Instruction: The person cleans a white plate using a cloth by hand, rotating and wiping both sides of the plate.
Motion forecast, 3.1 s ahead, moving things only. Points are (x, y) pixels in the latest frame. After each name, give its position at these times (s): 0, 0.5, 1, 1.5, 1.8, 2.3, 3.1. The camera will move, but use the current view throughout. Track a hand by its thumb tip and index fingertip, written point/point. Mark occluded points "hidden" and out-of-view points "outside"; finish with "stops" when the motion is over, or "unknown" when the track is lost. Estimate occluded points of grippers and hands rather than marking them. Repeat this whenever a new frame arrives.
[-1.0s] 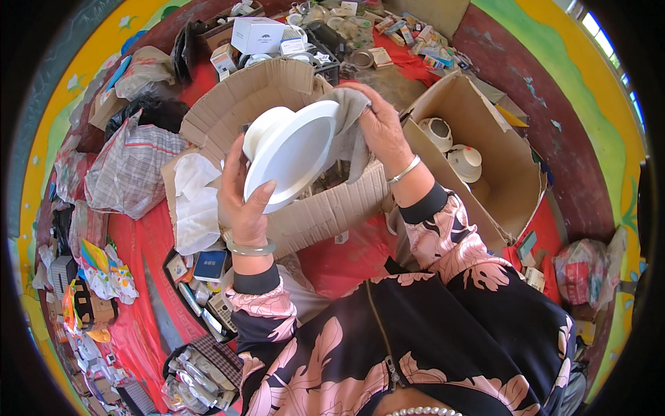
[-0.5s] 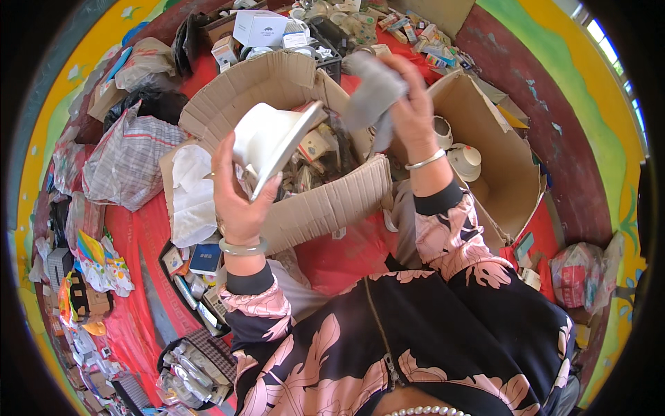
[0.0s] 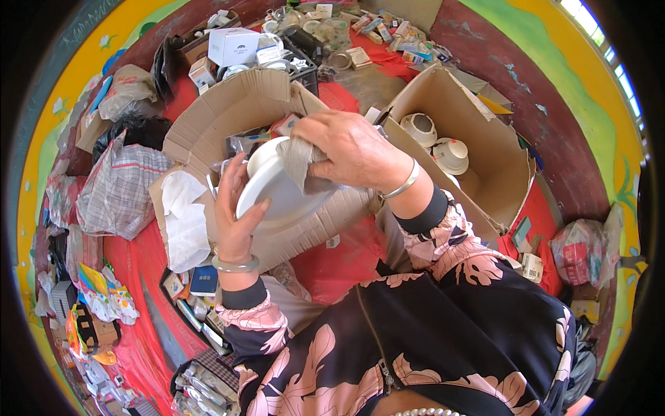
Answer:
white round plate-like fixture: (283, 185) (319, 207) (314, 242) (332, 205) (305, 220) (299, 224) (322, 229)
gray cloth: (299, 161) (333, 193) (380, 208) (418, 222) (374, 245) (333, 292) (429, 156)
left hand: (268, 202)/(241, 155) (305, 229)/(274, 166) (274, 285)/(242, 223) (252, 260)/(277, 221) (236, 248)/(256, 205) (270, 265)/(276, 226) (264, 263)/(273, 228)
right hand: (315, 165)/(297, 136) (354, 195)/(339, 176) (377, 199)/(363, 169) (398, 249)/(395, 252) (376, 267)/(362, 270) (362, 274)/(341, 278) (452, 105)/(441, 78)

